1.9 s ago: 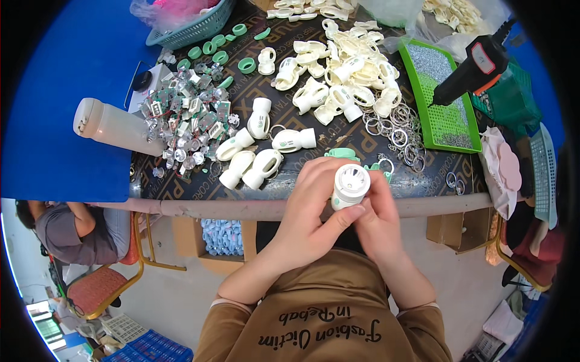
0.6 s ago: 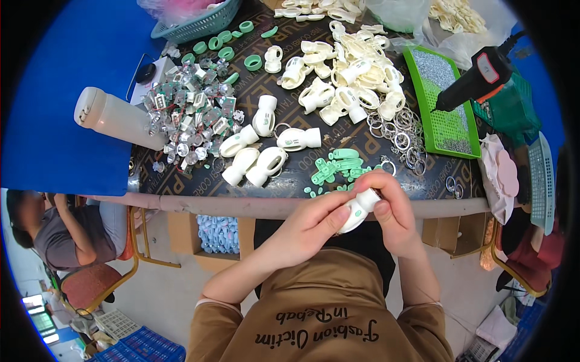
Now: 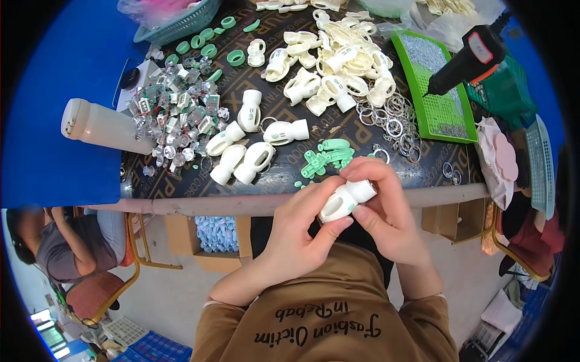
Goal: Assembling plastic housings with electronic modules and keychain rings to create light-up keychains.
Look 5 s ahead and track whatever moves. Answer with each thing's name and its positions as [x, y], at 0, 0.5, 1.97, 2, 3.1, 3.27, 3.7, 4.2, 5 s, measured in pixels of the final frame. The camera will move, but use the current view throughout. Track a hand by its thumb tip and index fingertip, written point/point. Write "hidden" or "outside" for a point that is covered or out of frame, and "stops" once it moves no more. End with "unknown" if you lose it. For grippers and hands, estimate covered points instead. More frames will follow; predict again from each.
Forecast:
assembled white keychain flashlight: [346, 200] [350, 202] [343, 207] [342, 207] [336, 201] [336, 202] [338, 208] [331, 211] [339, 214]
left hand: [346, 219]/[341, 180] [348, 219]/[347, 182] [340, 217]/[344, 195] [338, 217]/[341, 196] [342, 227]/[337, 179] [342, 225]/[335, 177] [342, 226]/[345, 189] [339, 227]/[348, 191] [334, 222]/[344, 200]
right hand: [355, 212]/[351, 175] [354, 212]/[353, 177] [362, 214]/[341, 184] [359, 214]/[340, 185] [352, 205]/[350, 173] [351, 206]/[348, 174] [355, 212]/[354, 195] [349, 222]/[353, 207] [339, 232]/[345, 194]

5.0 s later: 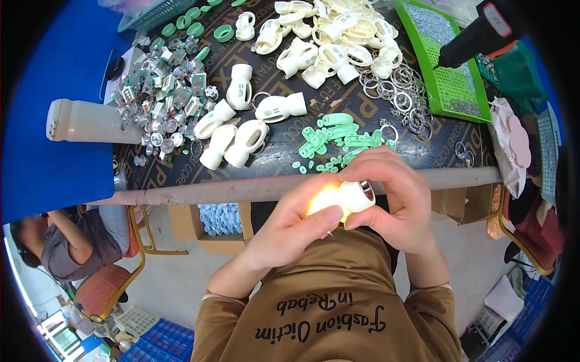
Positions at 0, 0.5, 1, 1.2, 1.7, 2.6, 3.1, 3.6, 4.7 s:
assembled white keychain flashlight: [342, 200] [341, 201] [337, 212] [339, 224] [340, 219] [311, 192] [233, 188] [152, 155] hidden
assembled white keychain flashlight: [246, 142] [246, 142] [246, 142] [246, 142] [246, 142] [246, 142] [246, 142] [246, 142] [265, 136]
left hand: [336, 209]/[348, 183] [335, 211]/[349, 183] [342, 225]/[344, 188] [347, 242]/[349, 210] [347, 234]/[347, 212] [304, 199]/[328, 173] [240, 194]/[251, 158] [175, 157]/[158, 139] [288, 157]/[234, 100]
right hand: [343, 220]/[349, 177] [340, 220]/[345, 180] [360, 209]/[344, 181] [358, 228]/[330, 214] [362, 209]/[330, 218] [438, 152]/[412, 142] [424, 150]/[405, 145] [410, 153]/[397, 150] [271, 45]/[271, 40]

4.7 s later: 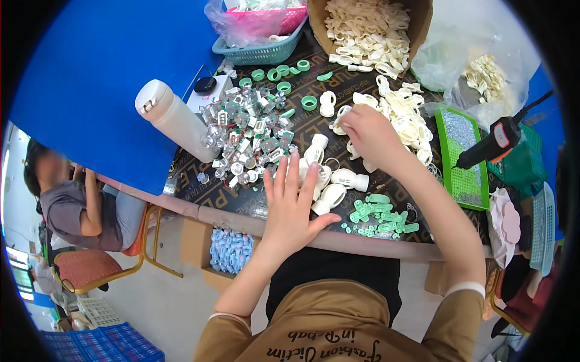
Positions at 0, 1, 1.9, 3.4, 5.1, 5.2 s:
cream plastic housing half: hidden [350, 125] [352, 247] [361, 238] [366, 236] [366, 236]
left hand: [338, 218]/[314, 165] [311, 199]/[303, 172] [350, 255]/[355, 219] [337, 238]/[367, 199] [389, 231]/[395, 216] [388, 229]/[394, 215]
right hand: [345, 130]/[346, 125] [361, 128]/[358, 136] [415, 224]/[414, 219] [392, 210]/[389, 205] [399, 226]/[399, 227] [398, 227]/[398, 227]

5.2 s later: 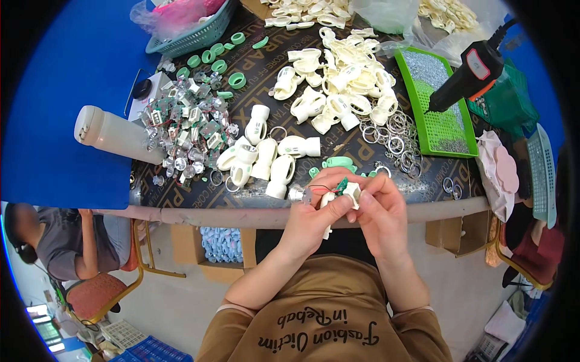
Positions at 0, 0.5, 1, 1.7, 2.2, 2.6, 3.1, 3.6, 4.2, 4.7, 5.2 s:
cream plastic housing half: [327, 210] [316, 205] [320, 206] [321, 210] [317, 209] [308, 206] stops
LED module with battery holder: [349, 192] [336, 185] [345, 194] [346, 199] [342, 199] [330, 188] [328, 191] [331, 188] [335, 192] stops
silver button cell battery: hidden hidden hidden hidden hidden hidden [412, 177] [358, 187] [339, 194] [334, 198] [336, 200]
silver button cell battery: hidden hidden hidden hidden hidden hidden hidden hidden hidden [402, 184] [385, 191]
left hand: [352, 199]/[358, 180] [327, 184]/[344, 167] [340, 193]/[357, 177] [341, 201]/[358, 183] [335, 197]/[353, 181] [321, 188]/[341, 171] [317, 188]/[338, 168] [320, 184]/[336, 164] [329, 191]/[340, 171] [322, 190]/[337, 168] [323, 192]/[339, 171]
right hand: [365, 195]/[366, 194] [497, 97]/[495, 96] [477, 91]/[478, 85] [469, 83]/[473, 76] [486, 89]/[483, 82] [435, 169]/[433, 162] [414, 180]/[416, 175] [365, 192]/[360, 184] [350, 204]/[349, 200] [412, 188]/[413, 183] [391, 192]/[392, 187]

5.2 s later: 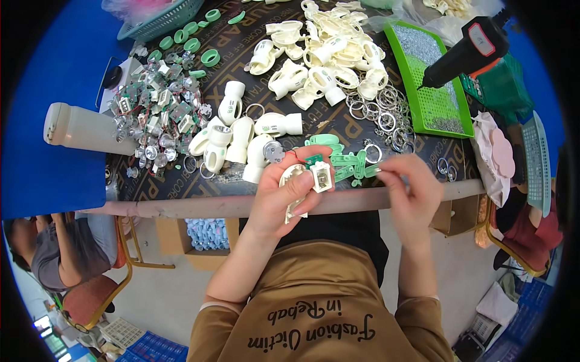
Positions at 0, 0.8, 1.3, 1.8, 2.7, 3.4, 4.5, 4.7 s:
silver button cell battery: [378, 171] [321, 174] [322, 174] [324, 179] hidden hidden hidden hidden
silver button cell battery: hidden [401, 162] [404, 164] [329, 178] hidden hidden hidden hidden
left hand: [308, 173]/[326, 149] [309, 170]/[321, 145] [309, 171]/[324, 146] [312, 174]/[323, 152] [326, 184]/[321, 150] [317, 180]/[312, 163] stops
right hand: [384, 173]/[386, 167] [348, 196]/[350, 168] [412, 166]/[412, 162] [339, 176]/[343, 173] [333, 185]/[327, 147] [330, 183]/[323, 157] stops

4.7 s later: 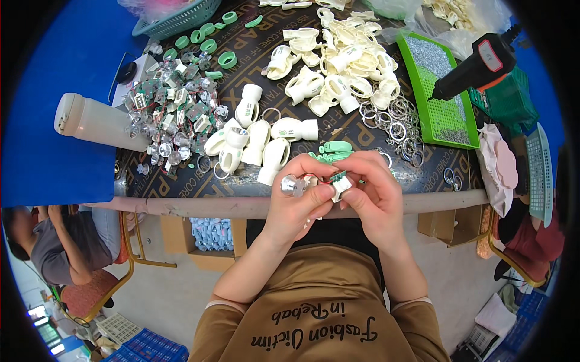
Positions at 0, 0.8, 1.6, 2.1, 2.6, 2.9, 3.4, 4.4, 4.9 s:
cream plastic housing half: [310, 187] [294, 183] [304, 181] [308, 185] [312, 200] [313, 205] [315, 206] [320, 210] [321, 209]
LED module with battery holder: [340, 185] [399, 152] [351, 178] [330, 177] [319, 192] [319, 195] [320, 197] [328, 190] [325, 194]
left hand: [330, 188]/[325, 168] [259, 147]/[309, 155] [285, 185]/[307, 136] [308, 203]/[298, 147] [318, 219]/[299, 180] [319, 224]/[300, 186] unknown
right hand: [342, 191]/[338, 165] [406, 154]/[399, 132] [358, 191]/[355, 157] [338, 188]/[346, 166] [335, 199]/[338, 182] [338, 205]/[338, 188] [339, 206]/[338, 189] [346, 196]/[341, 178] [343, 201]/[339, 183]

